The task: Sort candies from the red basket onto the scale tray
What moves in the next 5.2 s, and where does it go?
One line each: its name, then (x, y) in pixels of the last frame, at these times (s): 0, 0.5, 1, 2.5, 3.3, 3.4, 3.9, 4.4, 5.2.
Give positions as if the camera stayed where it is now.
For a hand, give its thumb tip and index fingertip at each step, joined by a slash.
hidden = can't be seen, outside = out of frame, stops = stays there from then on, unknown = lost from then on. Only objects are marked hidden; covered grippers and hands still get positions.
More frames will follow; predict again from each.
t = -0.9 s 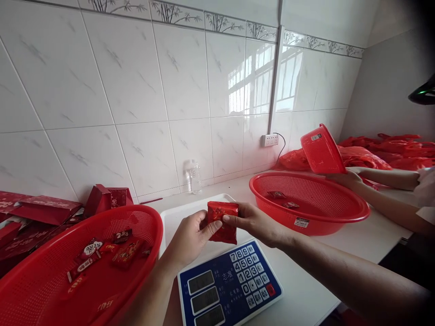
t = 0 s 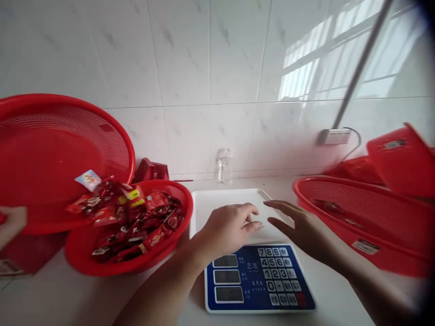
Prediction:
dark red packet with round gold emblems: hidden hidden hidden (242, 195) (250, 193) (248, 197) (244, 216) stops
red candy packet with white label: hidden hidden hidden (221, 214) (222, 212) (223, 225) (222, 229) stops
left hand: (262, 223)/(262, 215) (178, 211)/(180, 210) (144, 237)/(146, 213) (245, 200)/(239, 197) (234, 210)/(230, 194) (232, 215)/(229, 199) (172, 224)/(174, 212) (163, 223)/(163, 221) unknown
right hand: (270, 218)/(262, 205) (241, 291)/(207, 275) (260, 273)/(232, 251) (250, 192)/(255, 204) (251, 190)/(255, 202) (248, 194)/(246, 196) (250, 198)/(243, 187) (248, 203)/(241, 191) (248, 203)/(239, 192)

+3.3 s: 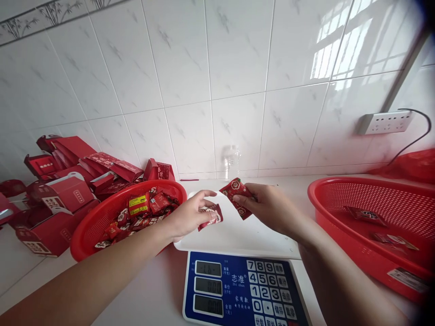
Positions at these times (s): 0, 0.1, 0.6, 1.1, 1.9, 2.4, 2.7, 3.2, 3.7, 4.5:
dark red packet with round gold emblems: (238, 197) (239, 202) (232, 222) stops
red candy packet with white label: (211, 216) (212, 229) (214, 234) stops
red packet with gold ends: hidden hidden hidden hidden hidden hidden (153, 219) (157, 204) (197, 197) (234, 222)
left hand: (219, 215)/(219, 197) (218, 220)/(219, 202) (159, 224)/(166, 212) (153, 222)/(156, 220) unknown
right hand: (236, 195)/(242, 208) (235, 199)/(236, 200) (239, 203)/(236, 190) (237, 208)/(234, 194) (237, 208)/(232, 195) (235, 211)/(230, 199) (235, 210)/(230, 199) (235, 211)/(229, 199) (233, 230)/(222, 224) (243, 231)/(231, 218)

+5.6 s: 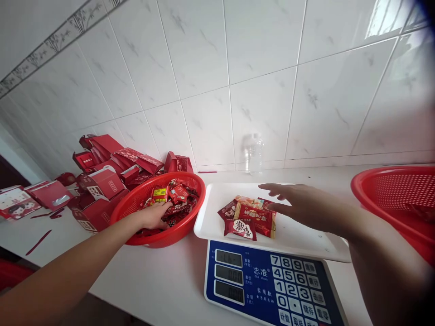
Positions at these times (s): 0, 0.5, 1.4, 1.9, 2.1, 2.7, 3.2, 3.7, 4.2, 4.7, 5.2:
small red wrapped candy: hidden hidden hidden hidden hidden hidden hidden hidden hidden (186, 184) (199, 181)
right hand: (269, 202)/(259, 188) (268, 203)/(257, 189) (267, 204)/(255, 189) (269, 203)/(256, 188) (271, 203)/(257, 188) (269, 205)/(254, 190) (269, 206)/(254, 190) (269, 205)/(254, 190) (268, 205)/(253, 189) (267, 207)/(253, 190) (250, 197)/(258, 209)

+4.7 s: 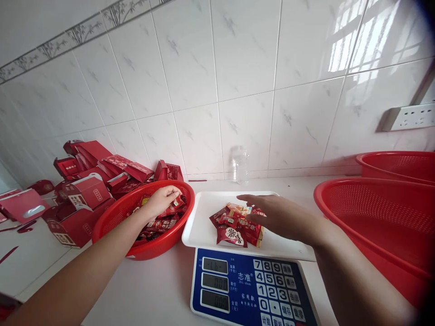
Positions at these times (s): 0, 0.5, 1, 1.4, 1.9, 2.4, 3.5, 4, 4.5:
dark red packet with round gold emblems: hidden hidden (253, 210) (254, 212) (249, 196) (218, 192) hidden (350, 239) hidden
pale orange candy packet: (238, 209) (238, 209) (238, 209) (238, 209) (238, 209) (238, 209) (238, 209) (233, 203) (255, 193)
small red wrapped candy: (176, 192) (188, 190) (206, 186) (198, 182) hidden hidden (196, 186) stops
left hand: (182, 193)/(181, 196) (232, 194)/(235, 191) (205, 177)/(205, 180) (196, 172)/(198, 174) (219, 187)/(223, 189) (224, 192)/(233, 196) (206, 178)/(211, 181) stops
right hand: (250, 213)/(238, 198) (234, 205)/(241, 215) (249, 206)/(244, 202) (255, 214)/(246, 207) (256, 189)/(251, 175) (220, 191)/(226, 196) unknown

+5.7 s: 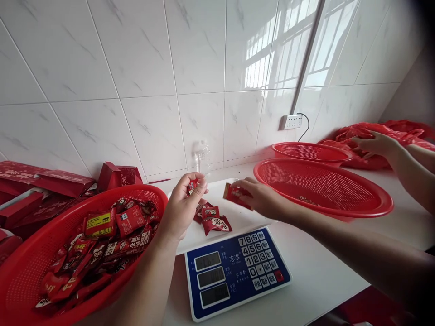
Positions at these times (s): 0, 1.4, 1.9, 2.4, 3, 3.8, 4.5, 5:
red candy packet with white label: (217, 225) (239, 205) hidden hidden hidden hidden hidden hidden
dark red patterned candy packet: (203, 213) (203, 213) (203, 213) (220, 195) (233, 180) hidden hidden hidden
small red wrapped candy: (194, 186) (194, 186) (195, 187) (194, 184) (196, 188) (207, 190) (215, 185) (219, 188)
left hand: (207, 181)/(205, 179) (205, 185)/(205, 179) (206, 186)/(206, 179) (204, 186)/(204, 178) (207, 188)/(208, 180) (213, 190)/(200, 167) (214, 184)/(205, 169) (218, 188)/(214, 174)
right hand: (240, 193)/(232, 188) (249, 203)/(238, 205) (269, 188)/(261, 185) (203, 224)/(192, 215) (235, 183)/(237, 187) (218, 184)/(214, 185) (218, 182)/(217, 193) (220, 188)/(222, 199)

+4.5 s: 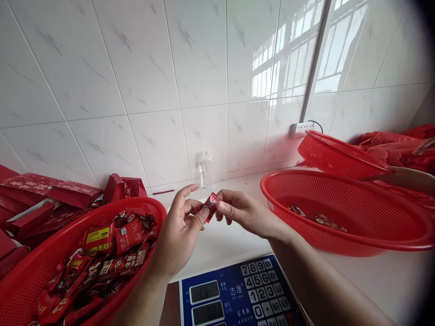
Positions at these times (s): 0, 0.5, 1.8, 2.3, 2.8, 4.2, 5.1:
small red wrapped candy: (211, 205) (216, 208) (210, 223) (210, 223) (210, 223) hidden hidden
bunch of red and white candy packets: hidden hidden hidden hidden hidden (205, 218) (188, 210)
left hand: (208, 205)/(200, 187) (213, 210)/(210, 193) unknown
right hand: (213, 203)/(214, 214) (214, 211)/(218, 222) (222, 219)/(215, 211) (222, 220)/(214, 213) (222, 221)/(213, 214) (221, 195)/(212, 195) (216, 210)/(218, 218)

